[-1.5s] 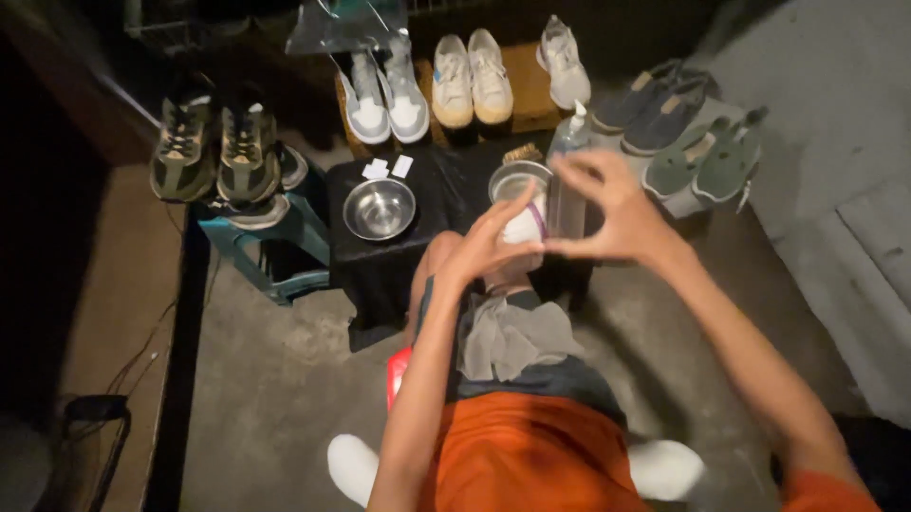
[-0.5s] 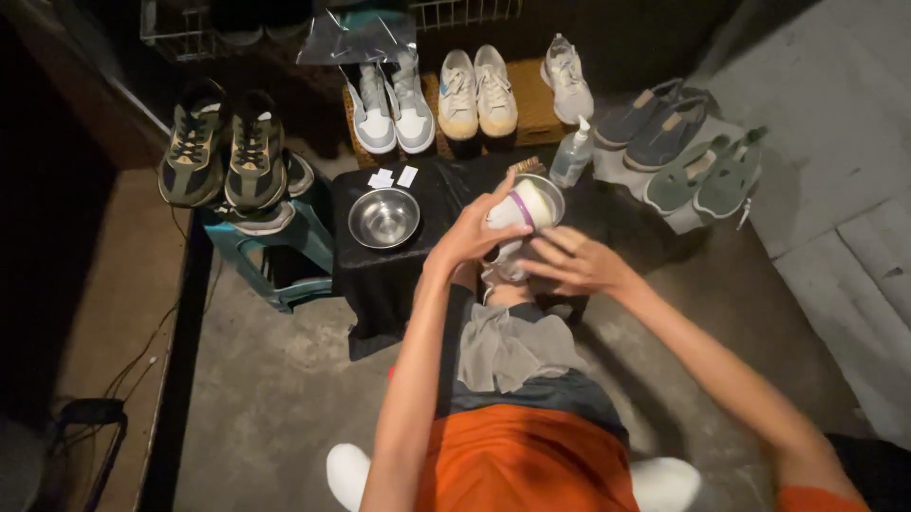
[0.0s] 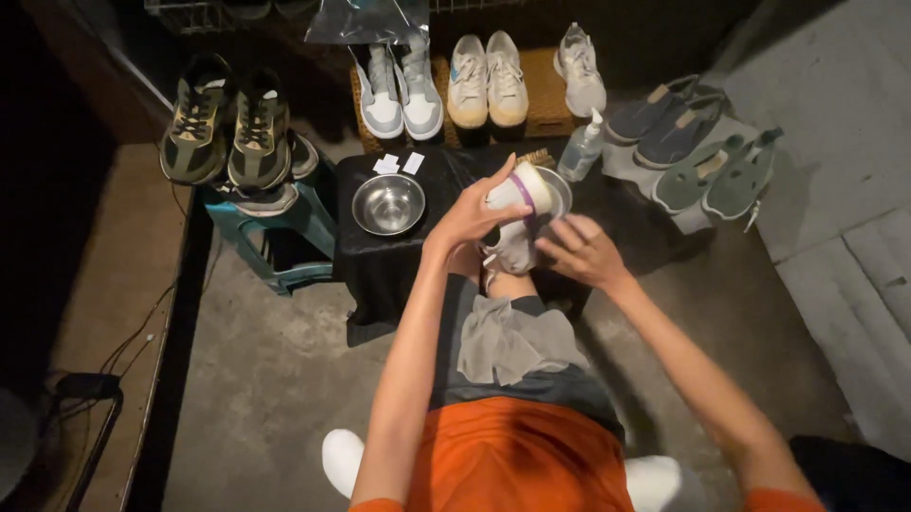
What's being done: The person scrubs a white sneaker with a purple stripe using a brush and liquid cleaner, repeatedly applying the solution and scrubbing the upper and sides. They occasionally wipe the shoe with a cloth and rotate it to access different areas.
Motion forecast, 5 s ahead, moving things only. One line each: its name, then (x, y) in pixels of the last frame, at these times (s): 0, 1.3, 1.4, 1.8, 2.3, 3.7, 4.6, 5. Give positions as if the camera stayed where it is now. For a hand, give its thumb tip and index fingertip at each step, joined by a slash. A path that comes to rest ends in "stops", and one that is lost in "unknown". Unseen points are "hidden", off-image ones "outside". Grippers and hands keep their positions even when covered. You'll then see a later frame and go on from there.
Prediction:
white sneaker with purple stripe: (515, 216) (520, 216) (518, 214) (508, 201) (512, 200) (504, 198) (511, 225) (508, 228)
dark rectangular scrub brush: (551, 250) (595, 197) (591, 191) (592, 205) stops
grey cloth: (518, 341) (518, 341) (518, 341) (518, 341) (521, 324) (564, 176) (550, 257) (539, 208)
left hand: (530, 212)/(516, 154) (530, 230)/(507, 161) (529, 230)/(505, 163) (519, 205)/(482, 142) (533, 196)/(499, 134) (512, 181)/(483, 122) (511, 176)/(479, 146) (510, 174)/(480, 146)
right hand: (545, 259)/(536, 241) (576, 217)/(613, 180) (571, 211)/(612, 176) (565, 239)/(597, 213) (542, 295)/(532, 286) (550, 195)/(570, 178) (529, 263)/(532, 245) (519, 222)/(524, 194)

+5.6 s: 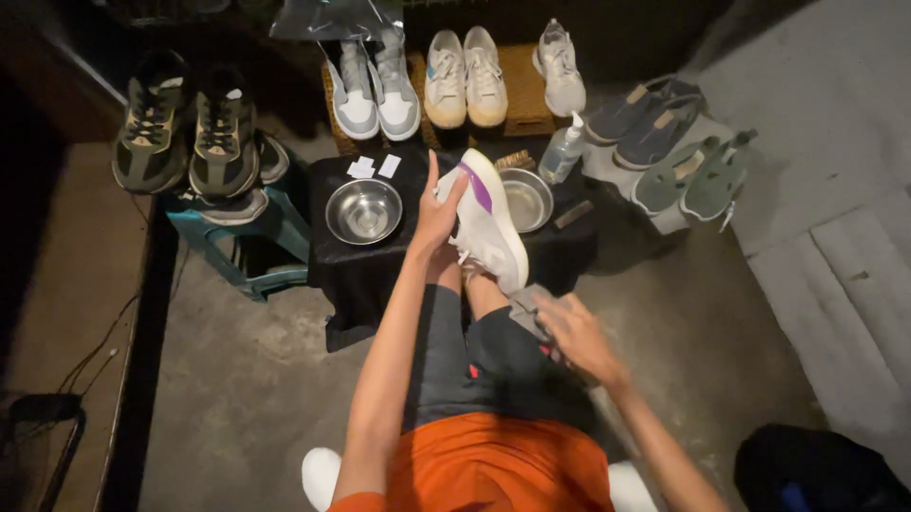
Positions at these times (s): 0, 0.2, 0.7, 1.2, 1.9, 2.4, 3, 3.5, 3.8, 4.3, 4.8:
white sneaker with purple stripe: (487, 223) (497, 219) (497, 228) (498, 225) (487, 257) (488, 255) (494, 243) (484, 240) (489, 243) (492, 244) (502, 249)
dark rectangular scrub brush: (574, 215) (574, 215) (574, 215) (574, 215) (574, 215) (574, 214) (561, 183) (518, 196) (523, 194) (544, 181) (546, 211)
grey cloth: (535, 313) (546, 240) (539, 296) (503, 353) stops
left hand: (467, 175)/(432, 149) (499, 188)/(455, 136) (500, 196)/(453, 142) (536, 308)/(561, 302) (511, 198)/(469, 127) (509, 213)/(482, 169) (522, 207)/(495, 161) (511, 203)/(485, 158) (520, 208)/(493, 158) (529, 244)/(497, 162) (542, 262)/(522, 161)
right hand: (540, 318)/(536, 301) (551, 254)/(562, 221) (524, 311)/(522, 291) (605, 227)/(520, 245) (491, 301)/(499, 235) (552, 235)/(597, 196) (539, 204)/(571, 166) (500, 210)/(527, 178) (501, 208)/(530, 173) (523, 192)/(558, 157) (547, 255)/(538, 171)

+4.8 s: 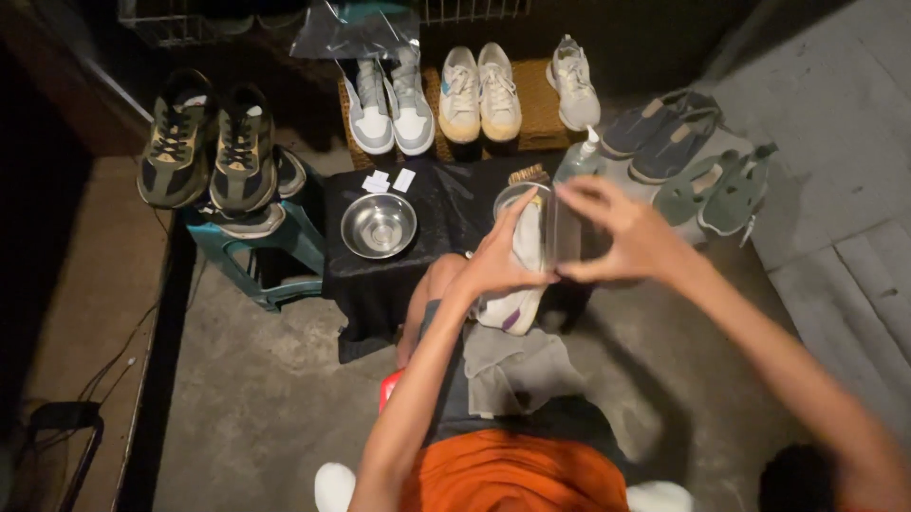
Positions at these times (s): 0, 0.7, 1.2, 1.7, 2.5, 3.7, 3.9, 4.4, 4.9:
dark rectangular scrub brush: (564, 230) (566, 228) (557, 220) (547, 272) (555, 234) (545, 223) (549, 275) (548, 295) (545, 264)
left hand: (559, 282)/(539, 180) (556, 294)/(542, 192) (550, 289)/(534, 192) (544, 294)/(532, 198) (547, 292)/(530, 198) (540, 287)/(524, 192) (528, 278)/(517, 186) (525, 224)/(516, 189) (530, 219)/(515, 181)
right hand: (564, 274)/(556, 190) (571, 267)/(544, 188) (562, 258)/(537, 182) (561, 310)/(519, 241) (559, 272)/(540, 193) (546, 258)/(536, 183) (561, 305)/(528, 247) (557, 325)/(531, 279) (543, 296)/(530, 236)

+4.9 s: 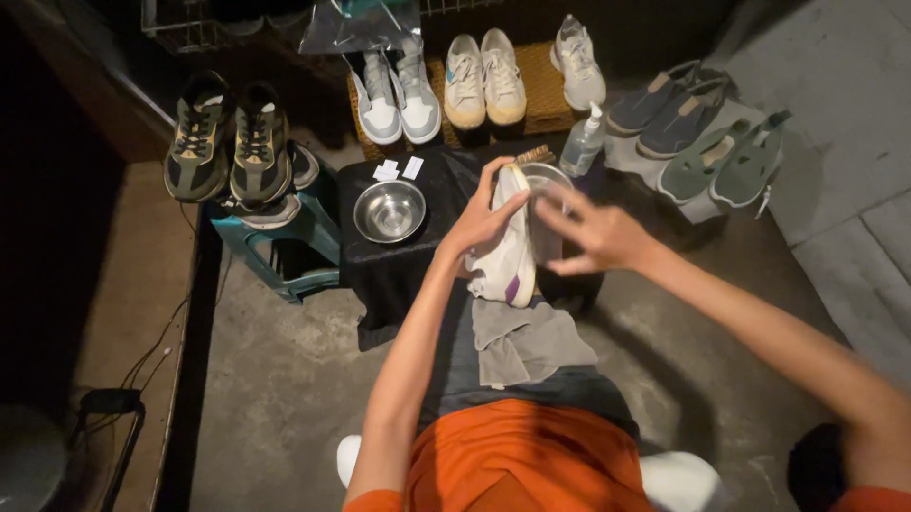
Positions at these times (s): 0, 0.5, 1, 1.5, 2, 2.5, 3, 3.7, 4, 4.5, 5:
white sneaker with purple stripe: (505, 243) (507, 243) (499, 238) (505, 234) (506, 237) (504, 236) (508, 229) stops
dark rectangular scrub brush: (547, 232) (544, 236) (538, 271) (535, 283) (541, 262) (533, 271) (537, 295) (540, 282) (533, 301) (540, 264) (539, 286)
left hand: (531, 190)/(516, 156) (537, 188)/(520, 153) (507, 178)/(497, 145) (528, 206)/(510, 158) (531, 207)/(513, 161) (527, 204)/(504, 157) (540, 206)/(514, 156) (546, 206)/(523, 154) (548, 207)/(526, 154) (553, 203)/(532, 145) (544, 206)/(523, 152)
right hand: (548, 267)/(532, 208) (545, 270)/(532, 214) (538, 308)/(537, 250) (542, 312)/(525, 267) (542, 292)/(533, 237) (541, 302)/(524, 251) (544, 327)/(519, 280) (552, 320)/(522, 264) (545, 334)/(516, 285) (544, 298)/(538, 239) (548, 319)/(521, 267)

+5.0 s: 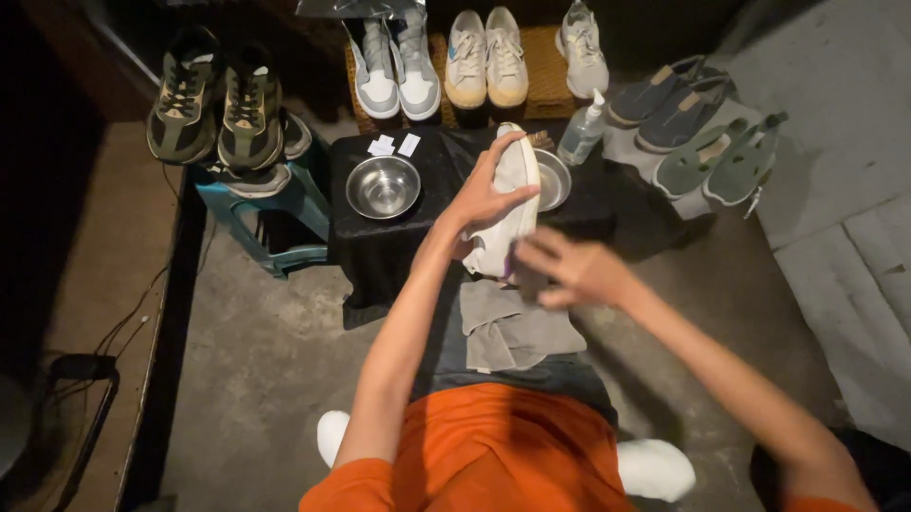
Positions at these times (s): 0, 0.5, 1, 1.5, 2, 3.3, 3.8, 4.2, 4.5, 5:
white sneaker with purple stripe: (508, 208) (509, 205) (508, 207) (509, 206) (505, 211) (511, 224) (510, 222) (514, 227) stops
dark rectangular scrub brush: (531, 269) (533, 265) (530, 280) (529, 264) (540, 231) (561, 197) (548, 199) (556, 188) (554, 163) (549, 165)
left hand: (542, 187)/(524, 131) (545, 181)/(527, 127) (543, 182)/(526, 128) (546, 185)/(529, 128) (539, 183)/(527, 128) (545, 223)/(538, 145) (543, 235)/(529, 129) (545, 244)/(530, 140) (548, 250)/(535, 150) (549, 252)/(530, 145)
right hand: (538, 301)/(514, 248) (529, 300)/(525, 240) (535, 310)/(517, 259) (526, 296)/(519, 240) (535, 269)/(544, 205) (554, 240)/(557, 166) (546, 240)/(537, 163) (555, 233)/(542, 153) (546, 207)/(547, 122) (538, 210)/(540, 128)

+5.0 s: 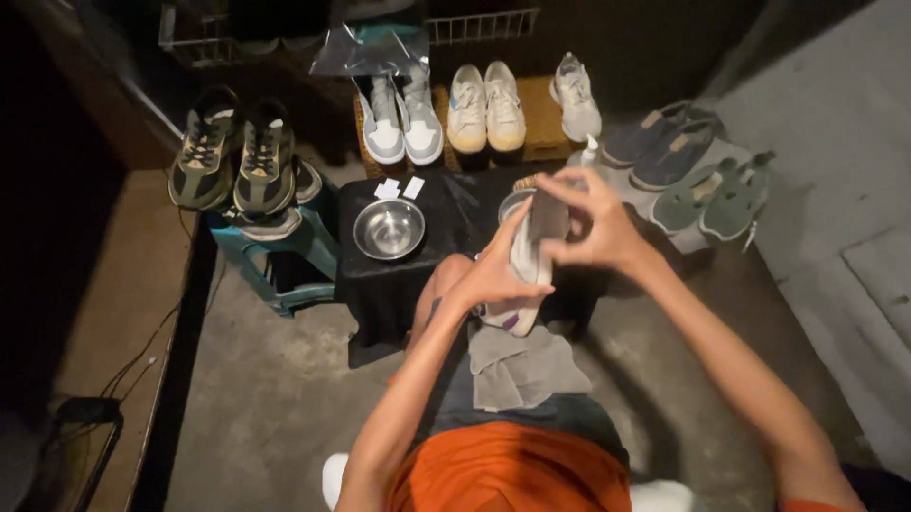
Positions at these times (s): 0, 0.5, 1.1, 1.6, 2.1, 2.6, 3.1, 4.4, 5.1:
dark rectangular scrub brush: (549, 212) (547, 204) (550, 201) (560, 186) (546, 189) (537, 235) (546, 213) (546, 224) (548, 245)
left hand: (552, 294)/(531, 194) (552, 297)/(521, 195) (552, 294)/(519, 188) (555, 297)/(528, 191) (559, 291)/(524, 185) (537, 276)/(511, 178) (548, 278)/(527, 182) (546, 279)/(526, 182) (554, 283)/(540, 191)
right hand: (540, 254)/(540, 179) (542, 227)/(541, 174) (541, 223)/(544, 172) (548, 199)/(551, 163) (537, 206)/(542, 160) (533, 279)/(529, 201) (552, 254)/(539, 175) (551, 264)/(524, 189) (558, 282)/(527, 212)

